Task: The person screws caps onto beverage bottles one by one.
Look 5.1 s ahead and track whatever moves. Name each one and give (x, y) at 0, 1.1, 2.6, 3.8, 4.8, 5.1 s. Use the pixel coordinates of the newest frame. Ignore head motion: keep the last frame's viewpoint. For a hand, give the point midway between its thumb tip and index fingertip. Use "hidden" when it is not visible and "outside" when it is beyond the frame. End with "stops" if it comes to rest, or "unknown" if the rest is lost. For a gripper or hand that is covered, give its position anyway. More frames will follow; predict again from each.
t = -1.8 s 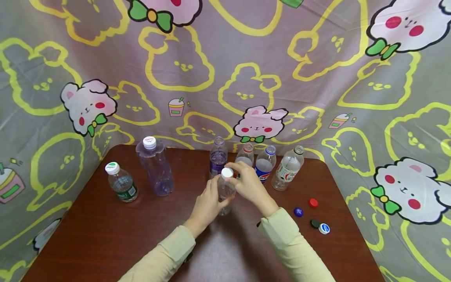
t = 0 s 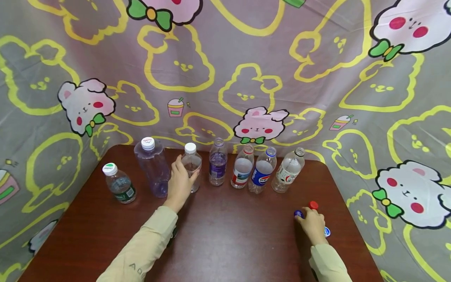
small bottle with purple label: (218, 163) (218, 163) (218, 163) (220, 164) (221, 182) (222, 186)
purple bottle cap: (298, 214) (299, 213) (301, 201) (297, 195) (293, 189) (287, 184)
left hand: (189, 163) (186, 165) (216, 150) (218, 155) (220, 169) (222, 174)
right hand: (300, 214) (302, 216) (305, 204) (299, 197) (293, 189) (287, 185)

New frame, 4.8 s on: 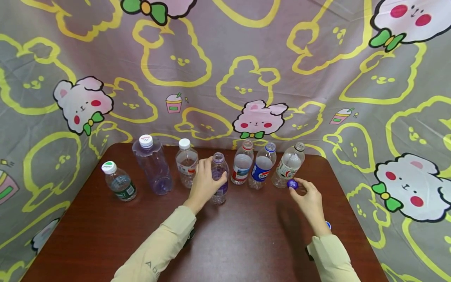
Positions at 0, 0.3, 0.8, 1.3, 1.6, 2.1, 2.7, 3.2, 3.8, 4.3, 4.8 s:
small bottle with purple label: (220, 179) (221, 183) (224, 188) stops
purple bottle cap: (292, 185) (286, 180) (269, 170) (244, 168) (232, 168) (227, 170) stops
left hand: (219, 166) (221, 171) (225, 176) (227, 179) stops
right hand: (293, 184) (287, 181) (269, 171) (243, 168) (231, 168) (226, 169) stops

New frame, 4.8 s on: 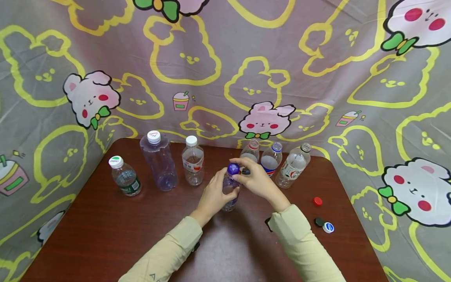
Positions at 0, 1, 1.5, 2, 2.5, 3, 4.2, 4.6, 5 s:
small bottle with purple label: (230, 190) (230, 189) (230, 190) (230, 190) (230, 190) (230, 190) (225, 192) (200, 197) (171, 197)
purple bottle cap: (233, 168) (233, 169) (233, 169) (233, 169) (234, 169) (233, 168) (226, 170) (197, 175) (166, 174)
left hand: (233, 179) (234, 179) (234, 179) (234, 179) (235, 180) (234, 179) (226, 180) (198, 185) (168, 187)
right hand: (231, 168) (231, 170) (233, 171) (234, 171) (231, 169) (231, 169) (244, 177) (280, 190) (309, 196)

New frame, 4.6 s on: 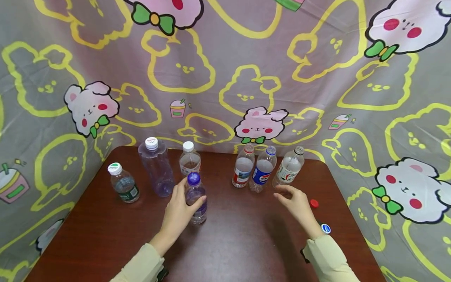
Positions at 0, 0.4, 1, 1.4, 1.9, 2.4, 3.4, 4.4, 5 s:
small bottle with purple label: (197, 200) (169, 200) (158, 200) (155, 197) stops
purple bottle cap: (194, 179) (163, 179) (149, 179) (144, 177) stops
red bottle cap: (314, 204) (314, 203) (314, 202) (313, 202) (313, 206) (314, 207) (325, 207) (315, 198) (306, 190)
left hand: (195, 188) (165, 191) (152, 190) (148, 190) (148, 190) (148, 190) (153, 200) (238, 156) (246, 152)
right hand: (275, 192) (303, 197) (317, 203) (316, 204) (313, 206) (315, 208) (324, 208) (314, 199) (305, 190)

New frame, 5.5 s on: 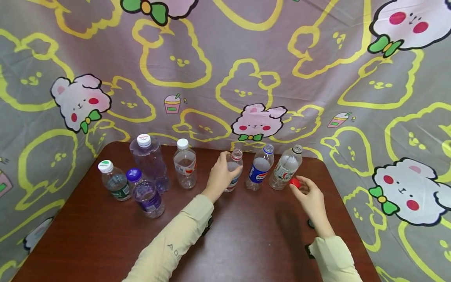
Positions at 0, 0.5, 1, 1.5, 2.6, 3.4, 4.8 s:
clear bottle with red neck ring and red-blue label: (233, 171) (226, 192) (227, 197) stops
red bottle cap: (295, 183) (273, 175) (242, 174) (233, 179) stops
left hand: (236, 160) (233, 178) (233, 184) (232, 187) (234, 187) (235, 186) (232, 189)
right hand: (294, 181) (270, 176) (239, 176) (231, 179) stops

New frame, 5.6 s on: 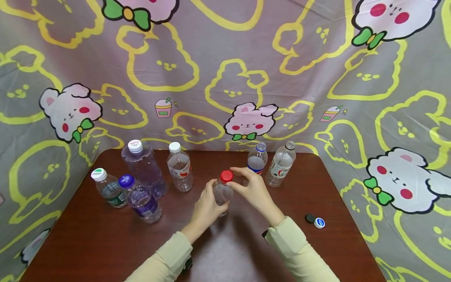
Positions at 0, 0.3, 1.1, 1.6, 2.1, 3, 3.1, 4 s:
clear bottle with red neck ring and red-blue label: (223, 194) (219, 181) (210, 166) stops
red bottle cap: (226, 175) (221, 163) (211, 148) stops
Pepsi bottle with blue label: (256, 162) (256, 162) (256, 162) (256, 162) (256, 162) (256, 162) (255, 165) (244, 173)
white cap with blue logo: (319, 222) (319, 222) (319, 222) (318, 221) (318, 221) (318, 210) (316, 207) (296, 190)
left hand: (222, 191) (218, 179) (209, 164) (207, 163) (213, 168) (252, 155) (254, 154) (245, 167)
right hand: (229, 177) (256, 180) (323, 215) (319, 222) (319, 223) (321, 212) (319, 209) (298, 191)

